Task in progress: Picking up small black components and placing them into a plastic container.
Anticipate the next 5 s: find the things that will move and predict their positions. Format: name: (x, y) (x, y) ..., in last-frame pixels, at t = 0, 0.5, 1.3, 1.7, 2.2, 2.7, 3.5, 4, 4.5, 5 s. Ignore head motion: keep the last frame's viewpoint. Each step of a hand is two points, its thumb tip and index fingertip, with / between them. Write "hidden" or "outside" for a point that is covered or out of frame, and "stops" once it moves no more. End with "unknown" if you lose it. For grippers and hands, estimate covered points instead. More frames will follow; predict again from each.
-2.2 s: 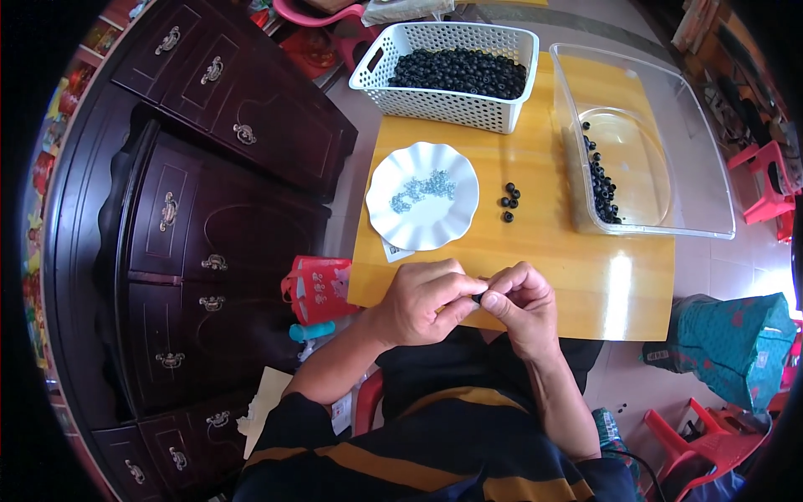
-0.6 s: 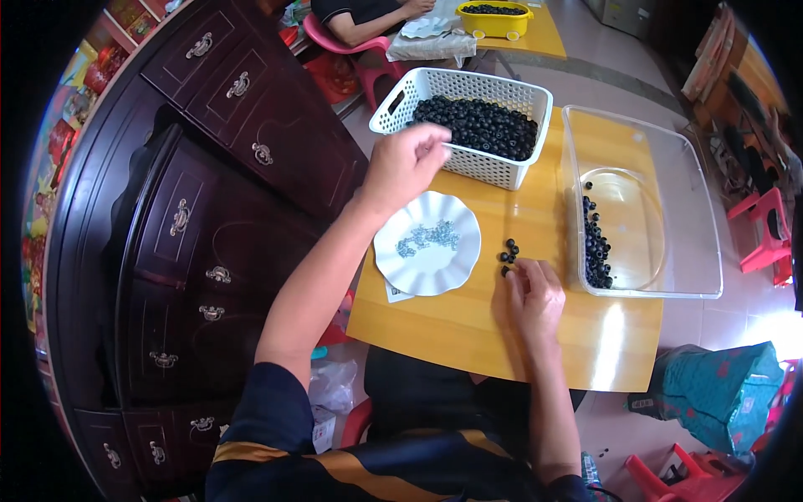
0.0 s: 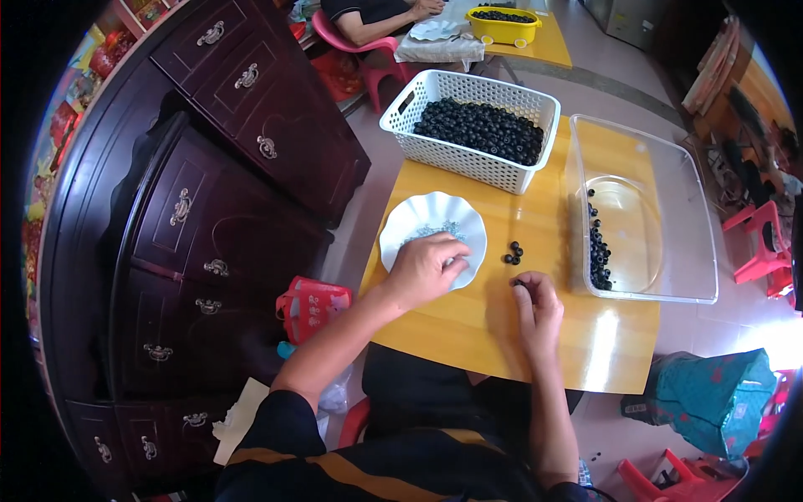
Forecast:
small black round component: (516, 282) (508, 327) (517, 334) (527, 336) (546, 331) (567, 323) (561, 325) (567, 326) (561, 332) hidden
left hand: (463, 264)/(467, 254) (501, 323)/(506, 321) (510, 331)/(516, 325) (518, 338)/(522, 327) (514, 317)/(513, 313) (506, 305)/(504, 295) (416, 252)/(415, 246) (421, 251)/(415, 249) (431, 248)/(428, 246) (535, 344)/(534, 338)
right hand: (518, 287)/(521, 280) (509, 325)/(514, 318) (517, 335)/(519, 327) (523, 334)/(528, 325) (543, 330)/(544, 322) (567, 325)/(567, 317) (561, 328)/(562, 317) (562, 324)/(562, 316) (554, 328)/(551, 322) (541, 339)/(525, 349)

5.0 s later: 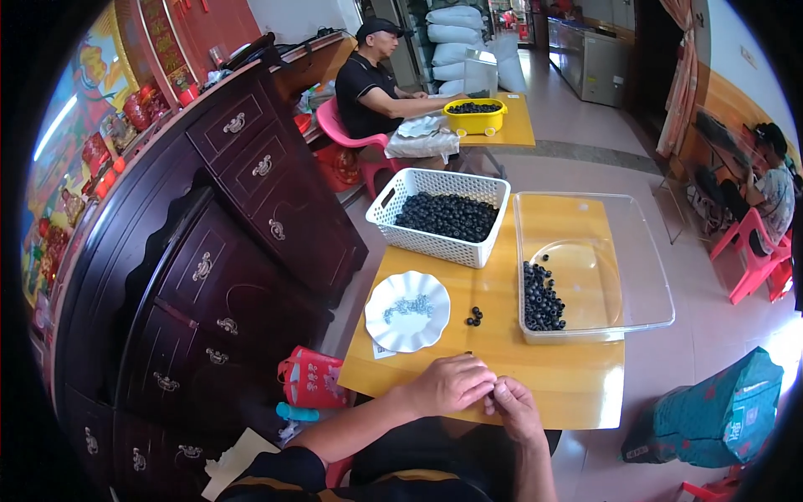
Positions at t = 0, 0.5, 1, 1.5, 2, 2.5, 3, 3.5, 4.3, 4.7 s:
left hand: (490, 387)/(488, 381) (497, 390)/(505, 380) (489, 384)/(487, 380) (492, 381)/(487, 380) (463, 359)/(458, 361) (491, 388)/(494, 374) (481, 381)/(481, 378) (430, 339)/(430, 330) (480, 383)/(479, 381) (450, 351)/(449, 349)
right hand: (499, 385)/(487, 395) (504, 386)/(497, 391) (496, 388)/(498, 389) (499, 383)/(502, 384) (503, 381)/(502, 387) (508, 382)/(503, 385) (492, 389)/(494, 389) (494, 387)/(491, 388) (489, 389)/(491, 389) (497, 386)/(498, 385)

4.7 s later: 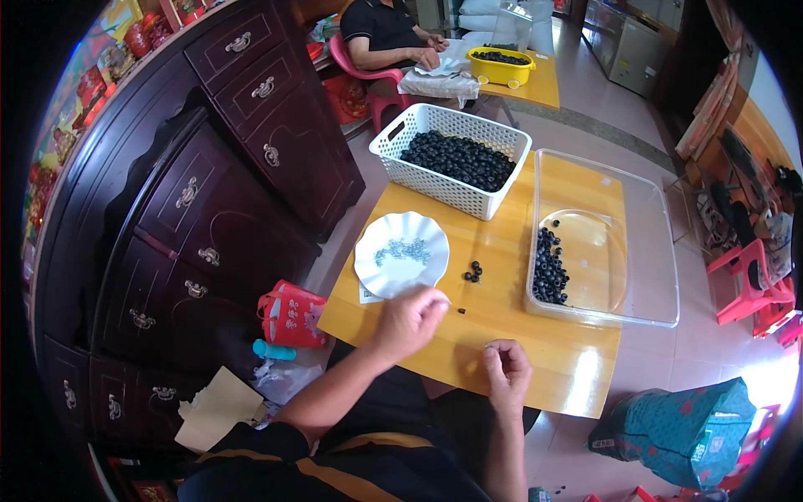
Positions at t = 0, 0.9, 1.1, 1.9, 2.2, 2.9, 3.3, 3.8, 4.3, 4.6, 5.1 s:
small black round component: hidden hidden (478, 353) (481, 354) (493, 349) (498, 343) (493, 345) (493, 348) (486, 353) (477, 361) (458, 375)
tiny black plug: (462, 311) (462, 311) (462, 311) (462, 311) (462, 311) (469, 323) (486, 329) (496, 347) hidden hidden hidden
left hand: (443, 306)/(441, 304) (470, 355)/(477, 350) (467, 348)/(468, 344) (473, 358)/(472, 351) (460, 346)/(464, 327) (464, 326)/(466, 322) (479, 334)/(484, 328) (485, 351)/(489, 342) (478, 358)/(483, 349) (472, 369)/(476, 353) (454, 389)/(467, 370)
right hand: (487, 351)/(488, 351) (479, 354)/(475, 352) (479, 353)/(483, 345) (489, 355)/(489, 348) (494, 356)/(494, 345) (503, 349)/(504, 335) (501, 350)/(497, 336) (501, 352)/(499, 343) (493, 353)/(492, 348) (485, 363)/(485, 355) (466, 377)/(474, 359)

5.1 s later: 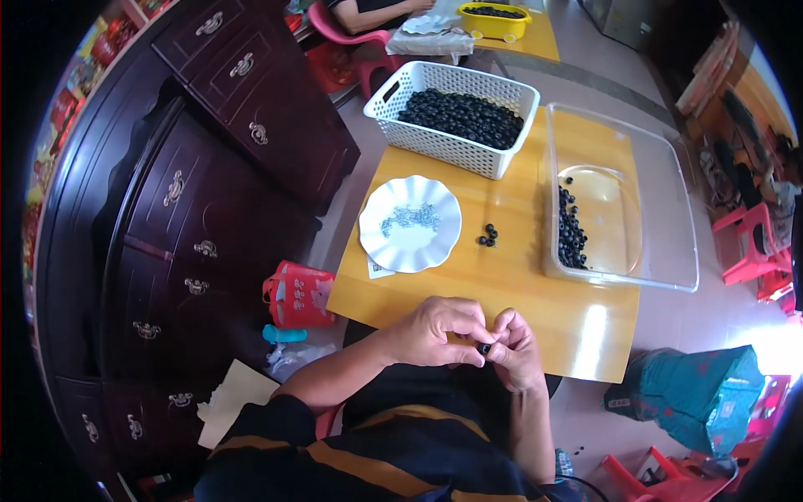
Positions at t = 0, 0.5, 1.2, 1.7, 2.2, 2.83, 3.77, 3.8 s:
clear plastic container: (616, 201) (616, 201) (621, 201) (608, 212) (622, 217) (627, 219) (609, 193) (614, 197)
handful of small black components: hidden hidden (575, 253) (578, 272) (606, 279) (621, 293) hidden hidden
left hand: (480, 365)/(492, 343) (475, 346)/(478, 331) (559, 192)/(562, 190) (554, 251)/(556, 256) (567, 239)/(563, 235) (582, 264)/(568, 253) (605, 275)/(612, 282) (607, 283)/(612, 289)
right hand: (491, 351)/(497, 330) (488, 342)/(495, 327) (644, 264)/(672, 280) (628, 280)/(671, 283) (631, 295)/(682, 297) (622, 309)/(685, 307) (615, 279)/(682, 276) (620, 283)/(686, 281)

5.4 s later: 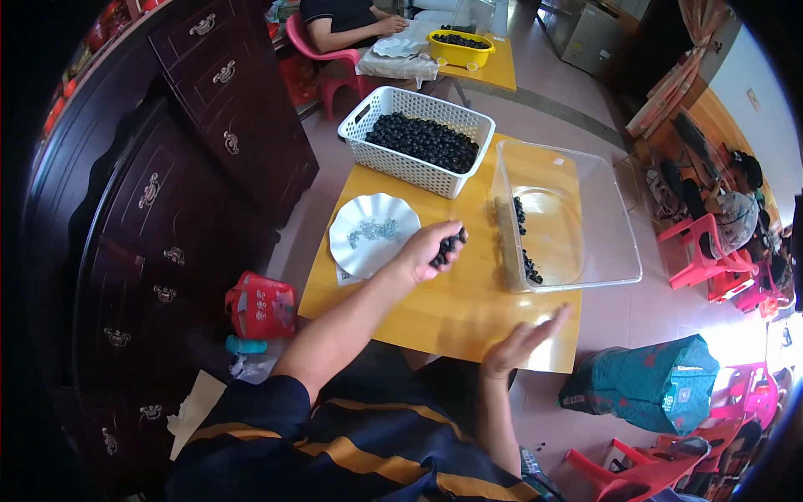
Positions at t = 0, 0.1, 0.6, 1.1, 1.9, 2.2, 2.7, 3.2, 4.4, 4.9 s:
handful of small black components: (448, 246) (450, 263) (472, 285) (470, 289) (455, 287) stops
left hand: (459, 221)/(460, 235) (461, 243)/(459, 259) (471, 285)/(466, 280) (461, 288)/(471, 277) (447, 323)/(444, 275) (422, 328)/(423, 288) (420, 324)/(419, 285) (424, 331)/(426, 292) (400, 309)/(402, 301) (428, 303)/(428, 298)
right hand: (537, 318)/(573, 307) (487, 305)/(525, 287) (467, 303)/(485, 280) (520, 300)/(534, 286) (493, 291)/(491, 268) (469, 308)/(478, 283) (438, 326)/(445, 295) (437, 338)/(449, 304) (450, 341)/(447, 335) (447, 342)/(444, 337)

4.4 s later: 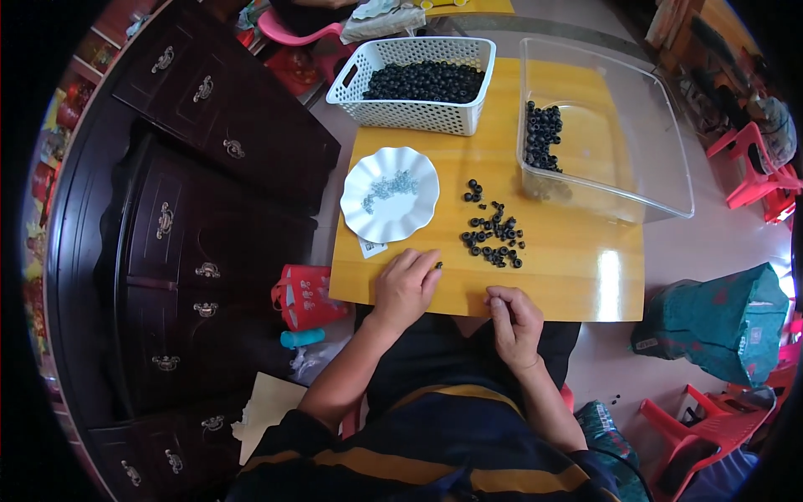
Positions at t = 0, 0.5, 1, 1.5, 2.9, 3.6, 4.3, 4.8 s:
small black round component: hidden hidden hidden hidden (533, 286) (545, 273) (556, 261) (551, 259)
left hand: (436, 270)/(436, 261) (464, 258)/(463, 253) (471, 215)/(473, 206) (475, 203)/(475, 201) (526, 288)/(527, 283) (531, 288)/(528, 281) (516, 244)/(517, 241) (532, 251)/(535, 246)
right hand: (497, 298)/(493, 292) (494, 301)/(490, 295) (495, 301)/(491, 297) (498, 302)/(494, 297) (536, 289)/(536, 281) (530, 284)/(531, 281) (566, 263)/(557, 248) (559, 262)/(553, 252)

